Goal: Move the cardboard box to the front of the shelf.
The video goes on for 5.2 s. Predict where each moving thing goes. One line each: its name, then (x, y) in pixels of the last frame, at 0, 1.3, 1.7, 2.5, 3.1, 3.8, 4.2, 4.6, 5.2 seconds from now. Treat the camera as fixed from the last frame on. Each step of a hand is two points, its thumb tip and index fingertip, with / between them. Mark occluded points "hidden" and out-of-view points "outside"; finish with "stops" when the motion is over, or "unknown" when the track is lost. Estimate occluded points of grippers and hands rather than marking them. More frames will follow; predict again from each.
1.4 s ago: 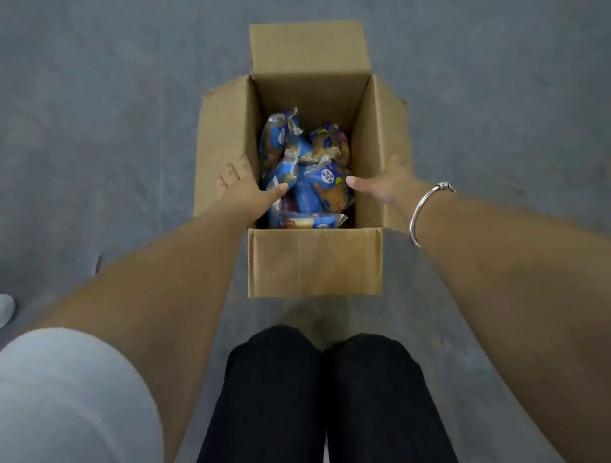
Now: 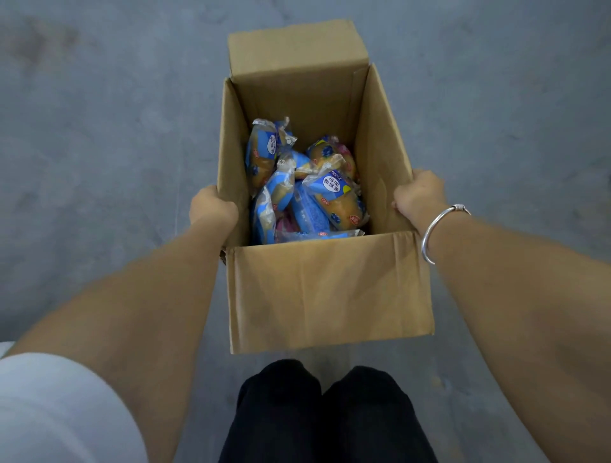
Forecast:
open brown cardboard box: (315, 191) outside outside outside outside outside outside outside outside
blue bread snack packet: (264, 218) outside outside outside outside outside outside outside outside
blue bread snack packet: (336, 198) outside outside outside outside outside outside outside outside
left hand: (223, 207)/(226, 198) outside outside outside outside outside outside outside outside
right hand: (404, 193)/(395, 188) outside outside outside outside outside outside outside outside

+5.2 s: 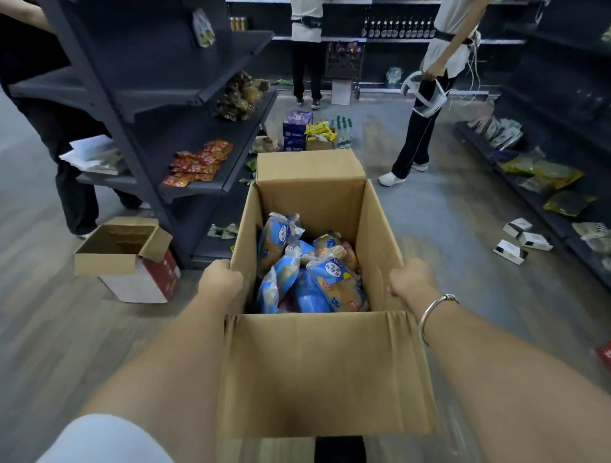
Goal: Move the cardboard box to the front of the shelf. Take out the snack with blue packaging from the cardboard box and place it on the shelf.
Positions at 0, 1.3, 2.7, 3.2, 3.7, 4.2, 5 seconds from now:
open brown cardboard box: (318, 284) (313, 172) hidden hidden (282, 232) stops
blue bread snack packet: (268, 292) (297, 157) hidden hidden (270, 228) (270, 228) (270, 223)
blue bread snack packet: (337, 283) (327, 168) hidden hidden (289, 236) stops
blue bread snack packet: hidden (319, 175) hidden hidden (281, 245) stops
left hand: (231, 280)/(235, 276) (281, 146)/(283, 146) unknown
right hand: (395, 276)/(391, 276) (353, 143)/(353, 146) unknown

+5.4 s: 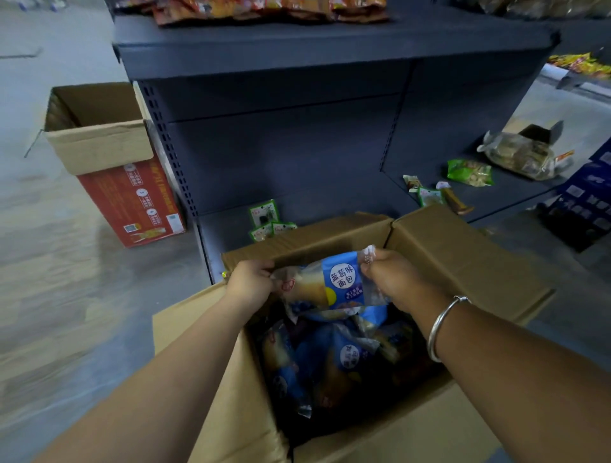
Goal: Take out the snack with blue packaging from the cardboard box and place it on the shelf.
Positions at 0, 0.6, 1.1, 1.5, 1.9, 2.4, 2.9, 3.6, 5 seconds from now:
blue bread snack packet: (323, 284) outside hidden hidden hidden hidden outside outside outside
left hand: (278, 283)/(272, 266) outside unknown
right hand: (366, 265)/(355, 261) outside unknown

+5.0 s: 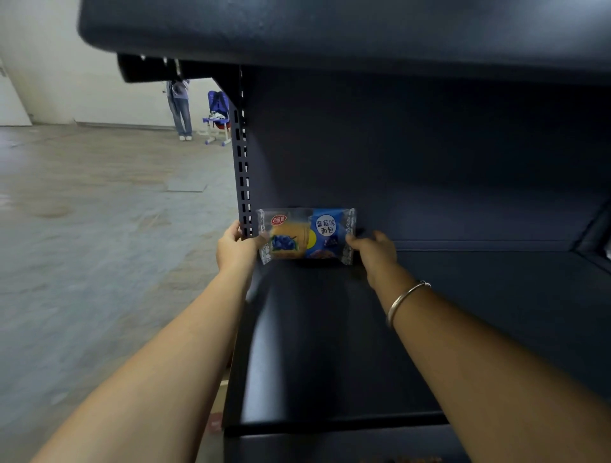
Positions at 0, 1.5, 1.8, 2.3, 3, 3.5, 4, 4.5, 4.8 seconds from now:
blue bread snack packet: (306, 235) hidden hidden hidden hidden hidden hidden (305, 221) (305, 221)
left hand: (271, 237)/(251, 222) outside outside outside outside outside outside outside outside
right hand: (347, 235)/(366, 231) outside outside outside outside outside outside outside outside

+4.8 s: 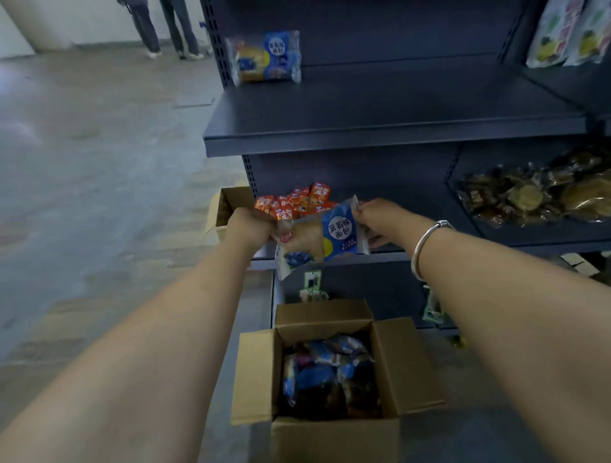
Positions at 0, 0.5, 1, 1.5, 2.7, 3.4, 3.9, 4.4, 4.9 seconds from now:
blue bread snack packet: (320, 238) (288, 126) (253, 48) (239, 52) (249, 56) (254, 62) (258, 64) (255, 60) (252, 60)
left hand: (276, 230)/(277, 229) (244, 117)/(237, 115) (213, 45)/(217, 44) (218, 48)/(215, 48) (228, 60)/(225, 49) (233, 84)/(232, 83) (232, 83)/(234, 83) (235, 84)/(212, 72) (250, 111)/(210, 89)
right hand: (348, 206)/(350, 222) (346, 119)/(341, 126) (319, 42)/(312, 63) (292, 45)/(290, 64) (290, 67)/(286, 61) (303, 84)/(301, 86) (307, 83)/(304, 88) (294, 83)/(311, 69) (287, 104)/(321, 76)

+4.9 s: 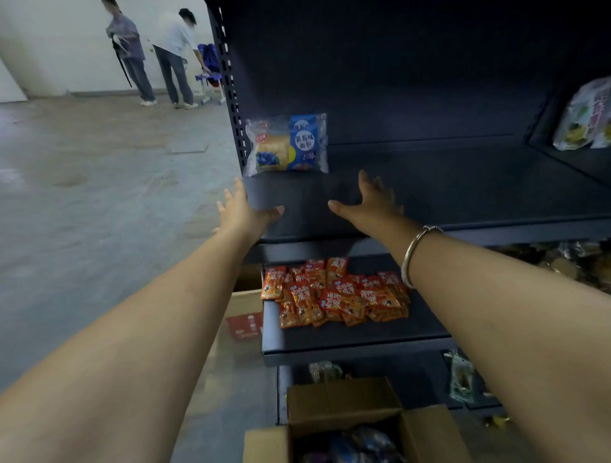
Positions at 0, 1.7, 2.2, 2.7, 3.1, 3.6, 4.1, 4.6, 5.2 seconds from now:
blue bread snack packet: hidden outside outside outside outside (342, 461) (371, 406) (390, 313) (336, 192)
left hand: (282, 204)/(234, 177) outside/(322, 444) outside outside/(308, 456) outside/(306, 454) (302, 456)/(309, 427) (329, 415)/(320, 371) (312, 297)/(320, 278) (258, 180)/(267, 163)
right hand: (329, 202)/(363, 168) outside unknown

